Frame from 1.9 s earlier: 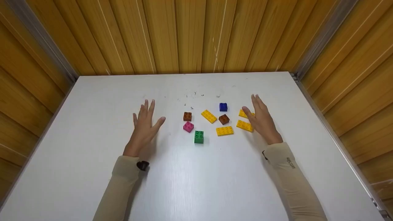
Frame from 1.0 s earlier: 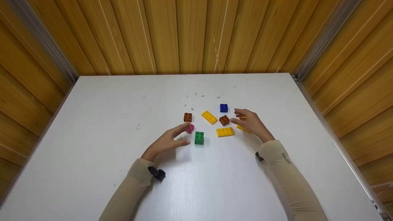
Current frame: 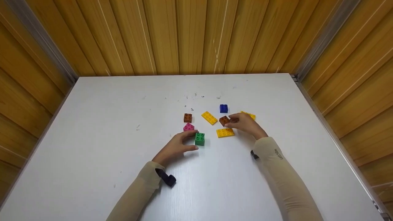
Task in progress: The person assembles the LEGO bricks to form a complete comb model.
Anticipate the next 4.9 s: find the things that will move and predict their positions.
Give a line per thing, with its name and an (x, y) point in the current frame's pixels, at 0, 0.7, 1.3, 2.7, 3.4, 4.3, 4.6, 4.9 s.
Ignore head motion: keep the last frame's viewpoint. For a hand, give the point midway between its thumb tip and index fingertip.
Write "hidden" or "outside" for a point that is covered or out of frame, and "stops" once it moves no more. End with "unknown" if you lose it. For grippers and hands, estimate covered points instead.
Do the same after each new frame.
brown square brick: (224, 121) (224, 121) (224, 121) (210, 125) (203, 133) (200, 138) stops
right hand: (230, 123) (227, 123) (226, 123) (213, 128) (206, 137) (203, 141) stops

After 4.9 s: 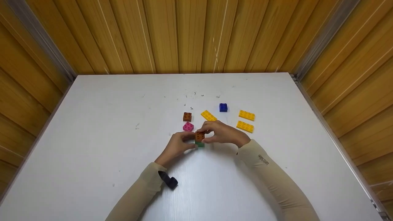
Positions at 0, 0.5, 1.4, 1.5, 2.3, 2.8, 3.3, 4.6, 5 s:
right hand: (203, 140) (203, 141) (204, 141) (204, 141) (203, 140) (204, 138) (210, 134) (232, 116) (239, 114)

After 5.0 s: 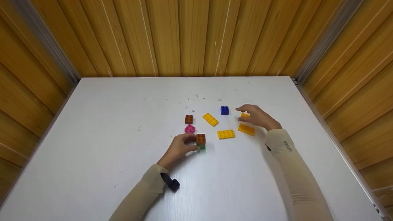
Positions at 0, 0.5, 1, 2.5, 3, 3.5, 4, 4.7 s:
yellow flat rectangular brick: (246, 116) (246, 116) (248, 117) (248, 118) (247, 117) (245, 117) (240, 117) (231, 119)
right hand: (241, 117) (247, 118) (249, 120) (249, 121) (248, 120) (245, 119) (240, 120) (231, 122)

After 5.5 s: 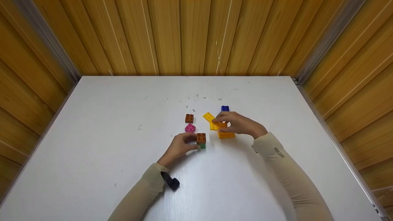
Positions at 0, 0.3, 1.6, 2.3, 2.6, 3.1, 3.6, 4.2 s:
yellow flat rectangular brick: (219, 126) (214, 129) (206, 135) stops
right hand: (219, 129) (215, 133) (206, 139) stops

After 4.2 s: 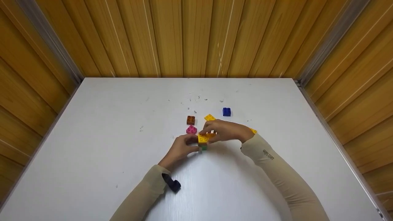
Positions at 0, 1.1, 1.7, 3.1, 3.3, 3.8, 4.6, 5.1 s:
blue square brick: (227, 112) (227, 112) (227, 112) (226, 113) (227, 115) (227, 117) stops
right hand: (207, 142) (221, 116) (227, 112) (229, 115) (229, 116) (228, 119) stops

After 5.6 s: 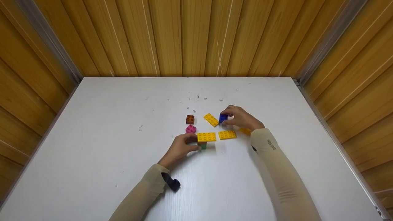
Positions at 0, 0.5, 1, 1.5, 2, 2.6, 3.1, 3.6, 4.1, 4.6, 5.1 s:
blue square brick: (223, 119) (220, 119) (217, 121) (213, 122) (208, 126) (204, 131) (203, 134) stops
right hand: (225, 121) (222, 122) (219, 124) (215, 126) (210, 129) (207, 134) (205, 137) stops

